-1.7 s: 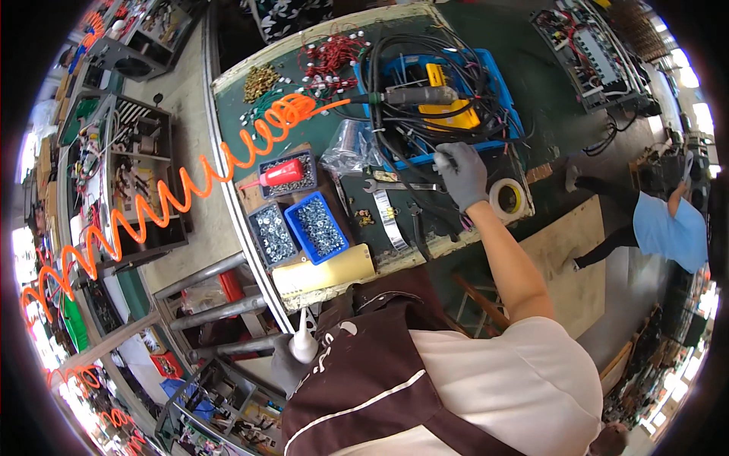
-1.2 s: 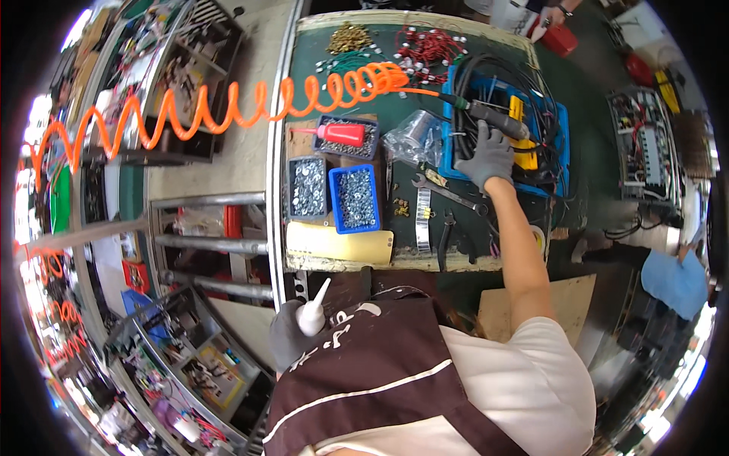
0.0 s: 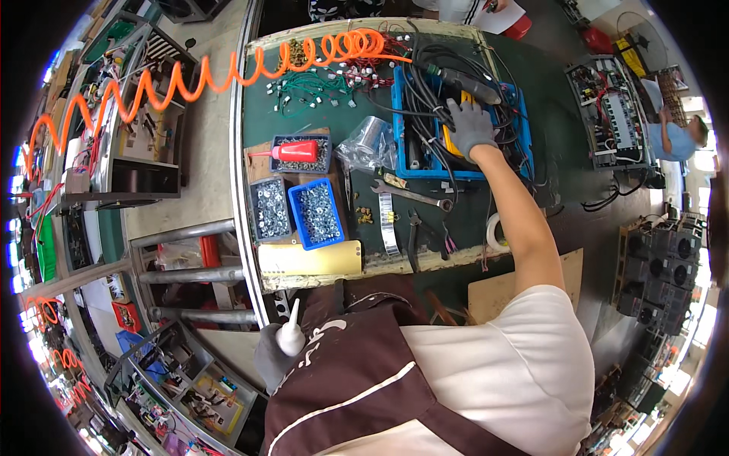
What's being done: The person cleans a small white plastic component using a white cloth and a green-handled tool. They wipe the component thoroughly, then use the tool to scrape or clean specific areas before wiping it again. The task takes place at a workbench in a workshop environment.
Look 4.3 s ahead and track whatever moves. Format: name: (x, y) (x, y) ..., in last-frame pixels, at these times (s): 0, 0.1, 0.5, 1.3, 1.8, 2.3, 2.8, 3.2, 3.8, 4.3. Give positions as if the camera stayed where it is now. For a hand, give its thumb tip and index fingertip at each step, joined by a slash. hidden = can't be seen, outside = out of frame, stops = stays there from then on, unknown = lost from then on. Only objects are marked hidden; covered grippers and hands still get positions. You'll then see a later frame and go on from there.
white glue tube with nozzle: (290, 335) (291, 335) (290, 335) (292, 329) (293, 326) (298, 327) (304, 325) (309, 325) (307, 327) (300, 324)
coiled black cable bundle: (447, 97) (444, 95) (446, 113) (447, 105) (451, 111) (447, 115) (444, 112) (439, 97) (451, 79) (468, 78)
right hand: (453, 127)/(448, 101) (441, 133)/(438, 114) (406, 160)/(414, 135) (431, 130)/(423, 120) (429, 107)/(426, 99) (425, 118)/(428, 101) (435, 146)/(439, 108) (446, 130)/(443, 76) (460, 95)/(463, 73) (483, 93)/(482, 65)

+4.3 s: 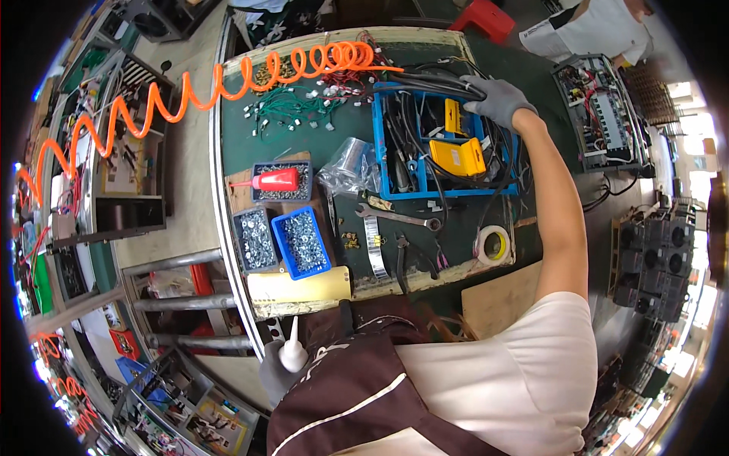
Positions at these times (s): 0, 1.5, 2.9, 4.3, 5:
white glue tube with nozzle: (293, 352) (299, 345) (307, 341) (302, 371) (296, 419)
coiled black cable bundle: (453, 90) (458, 113) (452, 109) stops
left hand: (309, 356)/(281, 344) (312, 348)/(286, 338) (318, 345)/(292, 338) (315, 380)/(298, 365) (307, 416)/(284, 417)
right hand: (469, 107)/(468, 76) (393, 132)/(399, 106) (391, 116)/(393, 113) (395, 93)/(396, 92) (274, 399)/(256, 378)

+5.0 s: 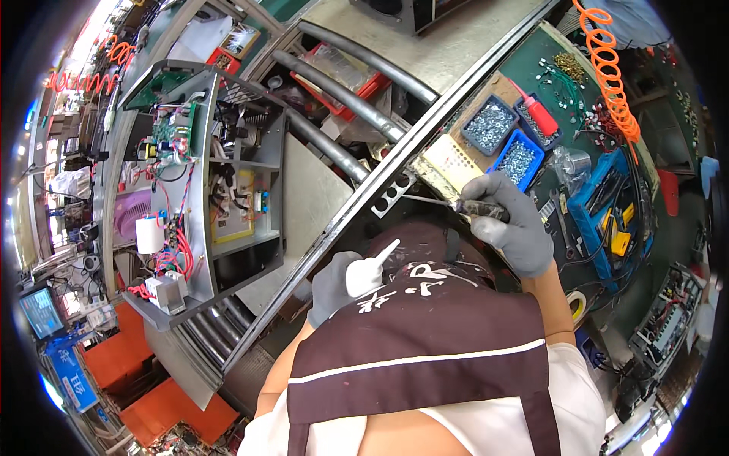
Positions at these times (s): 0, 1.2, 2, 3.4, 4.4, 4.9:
white glue tube with nozzle: (367, 272) (373, 273) (377, 273) (386, 279) (387, 281) (382, 279)
small dark-handled screwdriver: (465, 206) (445, 223) (434, 234) (440, 234) (441, 232) (446, 221)
left hand: (381, 280)/(359, 259) (379, 285)/(361, 267) (373, 286)/(360, 267) (367, 284)/(364, 270) (369, 289)/(366, 275) (369, 290)/(361, 272)
right hand: (478, 225)/(469, 193) (430, 232)/(434, 222) (436, 226)/(431, 227) (442, 216)/(438, 226) (443, 217)/(440, 224) (451, 196)/(450, 205)

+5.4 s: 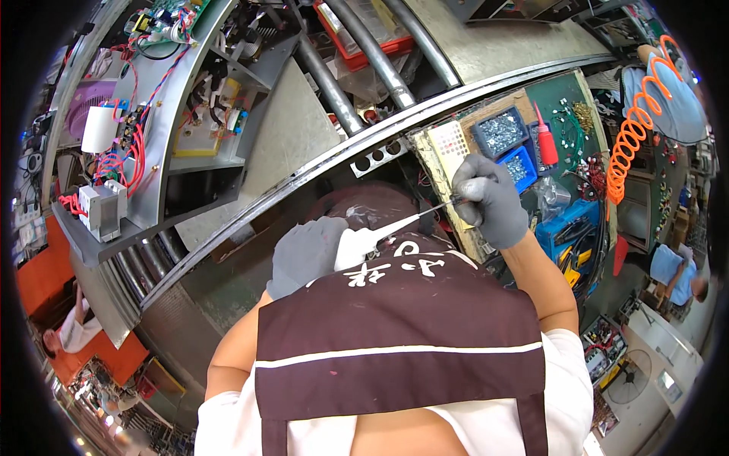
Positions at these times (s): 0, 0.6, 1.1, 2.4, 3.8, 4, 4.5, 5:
small dark-handled screwdriver: (456, 199) (438, 210) (451, 207) (455, 206) (467, 194) (469, 190) (459, 195) (435, 205)
right hand: (464, 188)/(459, 190) (438, 195)/(433, 201) (446, 213)/(447, 207) (451, 207)/(451, 201) (471, 178)/(465, 188) (480, 170)/(475, 179) (465, 183)/(462, 183) (431, 202)/(430, 201)

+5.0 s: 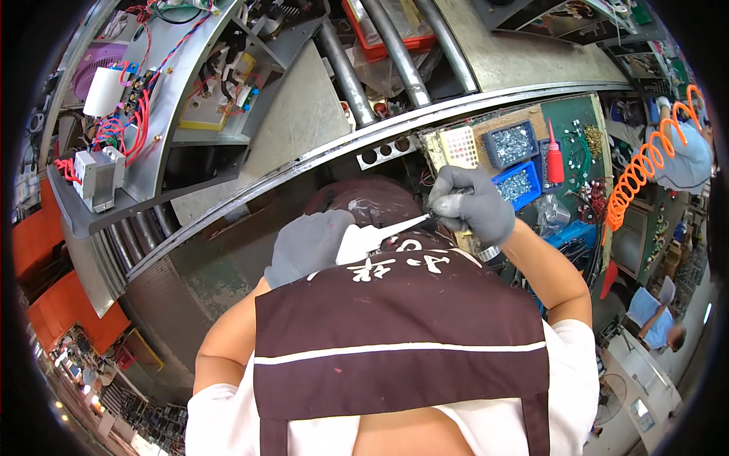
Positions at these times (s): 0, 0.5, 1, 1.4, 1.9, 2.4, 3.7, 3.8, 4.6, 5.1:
white glue tube with nozzle: (363, 239) (365, 235) (368, 237) (367, 235) (360, 233) (355, 228) (361, 216) (360, 219) (371, 238) (372, 240)
small dark-handled screwdriver: (443, 210) (444, 211) (453, 209) (455, 207) (485, 184) (467, 188) (485, 187) (481, 189) (442, 222) (452, 221)
left hand: (352, 251)/(346, 223) (350, 245)/(343, 221) (348, 244)/(344, 224) (348, 244)/(345, 223) (348, 245)/(339, 219) (351, 242)/(334, 213) (360, 226)/(354, 188) (359, 228)/(353, 192) (355, 240)/(363, 217) (350, 242)/(358, 222)
right hand: (441, 207)/(438, 205) (451, 197)/(447, 204) (461, 191)/(459, 204) (465, 188)/(461, 199) (498, 173)/(489, 179) (482, 176)/(474, 178) (501, 186)/(484, 177) (495, 188)/(479, 178) (431, 232)/(444, 220) (443, 235)/(452, 225)

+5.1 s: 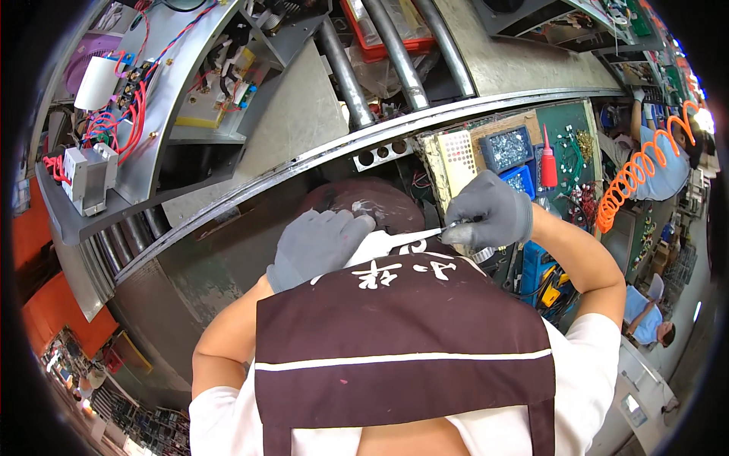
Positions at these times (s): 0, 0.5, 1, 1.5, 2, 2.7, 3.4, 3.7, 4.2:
white glue tube with nozzle: (377, 244) (372, 241) (370, 248) (368, 244) (365, 241) (371, 245) (374, 247) (376, 244) (363, 235)
small dark-handled screwdriver: (458, 226) (445, 222) (447, 232) (465, 219) (469, 216) (443, 225) (447, 227) (449, 228) (464, 208)
right hand: (449, 240)/(457, 230) (443, 233)/(457, 223) (446, 242)/(447, 241) (469, 226)/(468, 233) (465, 228)/(473, 221) (455, 231)/(459, 215) (441, 240)/(442, 242) (451, 233)/(452, 241) (464, 219)/(466, 216)

